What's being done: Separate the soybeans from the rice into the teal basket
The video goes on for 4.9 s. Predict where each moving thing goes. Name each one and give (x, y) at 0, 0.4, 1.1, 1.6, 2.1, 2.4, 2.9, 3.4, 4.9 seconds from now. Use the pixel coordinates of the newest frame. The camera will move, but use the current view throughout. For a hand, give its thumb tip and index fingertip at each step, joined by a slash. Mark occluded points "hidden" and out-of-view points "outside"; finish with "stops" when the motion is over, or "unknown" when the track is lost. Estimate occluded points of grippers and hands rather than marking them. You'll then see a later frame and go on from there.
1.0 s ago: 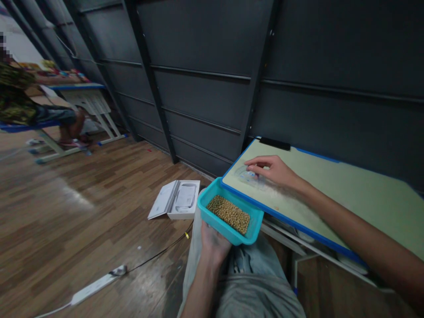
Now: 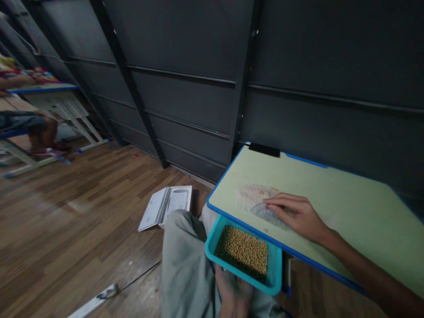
teal basket of soybeans: (244, 253) (253, 256) (263, 256) (258, 254) (262, 259) (254, 256) (255, 253) (270, 266) (274, 271)
clear plastic protractor: (268, 215) (264, 222) (268, 212) (276, 199) (309, 187) (307, 188) (297, 201) (290, 202) (286, 229)
left hand: (228, 249)/(232, 236) (235, 247)/(241, 234) (240, 253)/(247, 236) (240, 250)/(244, 235) (243, 255)/(250, 239) (240, 250)/(248, 235) (238, 251)/(244, 237) (253, 257)/(262, 242) (255, 255)/(266, 245)
right hand: (271, 208)/(262, 205) (266, 215)/(256, 212) (268, 205)/(262, 202) (280, 192)/(273, 188) (312, 178)/(305, 175) (309, 181)/(302, 178) (298, 194)/(290, 190) (292, 197)/(283, 193) (285, 220)/(275, 216)

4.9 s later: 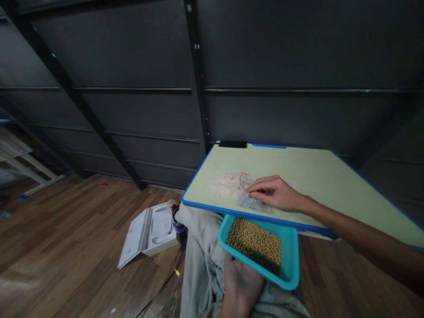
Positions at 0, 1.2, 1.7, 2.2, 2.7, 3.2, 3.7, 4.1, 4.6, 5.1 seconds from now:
clear plastic protractor: (254, 202) (253, 188) (251, 188) (251, 192) (251, 193) (249, 197) (249, 202) (249, 206) (250, 198) (257, 180)
right hand: (252, 195)/(244, 194) (254, 183)/(246, 182) (254, 183)/(245, 181) (253, 187)/(244, 185) (252, 187)/(243, 185) (251, 191)/(241, 189) (250, 196)/(240, 195) (250, 199)/(241, 199) (250, 193)/(241, 190) (259, 172)/(254, 171)

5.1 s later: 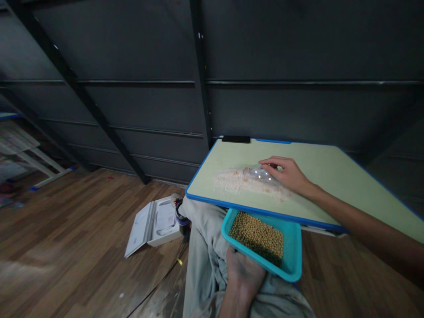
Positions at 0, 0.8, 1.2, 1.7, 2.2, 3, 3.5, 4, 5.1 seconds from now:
teal basket of soybeans: (262, 242) (255, 237) stops
clear plastic protractor: (261, 175) (245, 160) (243, 165) (244, 170) (247, 176) (244, 181) (242, 189) (241, 190) (241, 200)
left hand: (243, 233)/(252, 221) (237, 231)/(244, 218) (235, 231)/(244, 220) (234, 230)/(243, 218) (236, 231)/(245, 218) (237, 232)/(244, 218) (237, 231)/(245, 219) stops
right hand: (263, 167)/(258, 166) (243, 155)/(240, 155) (241, 163)/(239, 163) (244, 164)/(241, 165) (247, 170)/(240, 171) (246, 179)/(236, 177) (243, 184)/(232, 184) (242, 186)/(231, 185) (241, 192)/(235, 192)

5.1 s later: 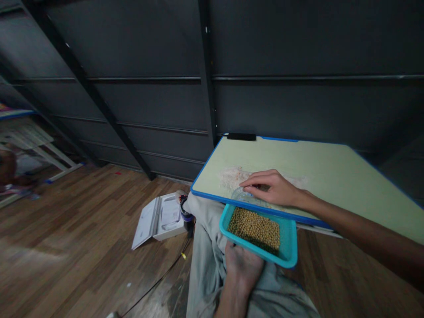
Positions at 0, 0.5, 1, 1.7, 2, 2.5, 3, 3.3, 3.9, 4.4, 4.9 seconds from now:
clear plastic protractor: (246, 197) (263, 193) (268, 199) (251, 186) (252, 178) (253, 170) (250, 178) (250, 179) (248, 184) (246, 190) (247, 196)
right hand: (247, 189)/(240, 189) (261, 187)/(254, 186) (266, 193)/(264, 192) (252, 183)/(244, 183) (253, 177)/(244, 176) (256, 168)/(247, 166) (251, 175)/(242, 173) (251, 175)/(241, 174) (249, 181)/(239, 179) (248, 187)/(238, 187) (248, 192)/(238, 192)

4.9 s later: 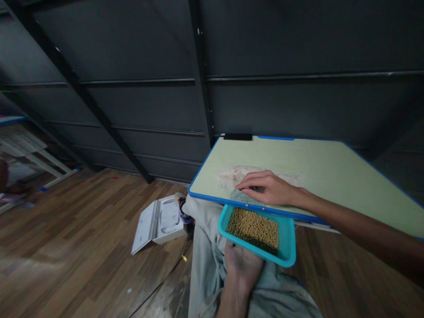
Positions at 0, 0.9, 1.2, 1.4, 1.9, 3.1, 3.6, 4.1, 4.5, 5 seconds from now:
clear plastic protractor: (244, 196) (250, 170) (252, 169) (252, 169) (249, 173) (243, 188) (243, 191) (251, 175) (254, 180) (258, 182)
right hand: (245, 192)/(235, 193) (254, 166)/(246, 165) (254, 164)/(246, 163) (252, 165)/(245, 164) (250, 170)/(242, 169) (244, 185)/(235, 183) (244, 185)/(236, 184) (253, 169)/(247, 170) (257, 173)/(251, 175) (259, 175)/(253, 178)

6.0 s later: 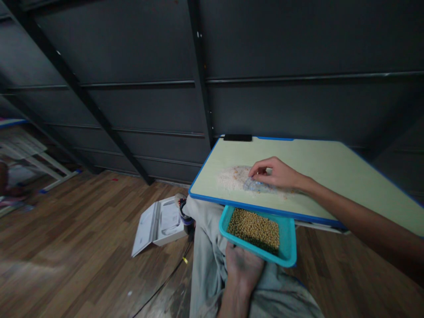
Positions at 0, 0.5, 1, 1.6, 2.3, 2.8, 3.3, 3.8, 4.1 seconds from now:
clear plastic protractor: (256, 185) (255, 185) (255, 195) (249, 182) (251, 168) (246, 171) (237, 154) (229, 165) (233, 167)
right hand: (254, 179)/(250, 180) (254, 178)/(249, 179) (250, 188)/(246, 188) (250, 178)/(241, 178) (254, 165)/(245, 165) (253, 172)/(241, 168) (240, 153)/(233, 147) (231, 160)/(227, 161) (235, 162)/(230, 163)

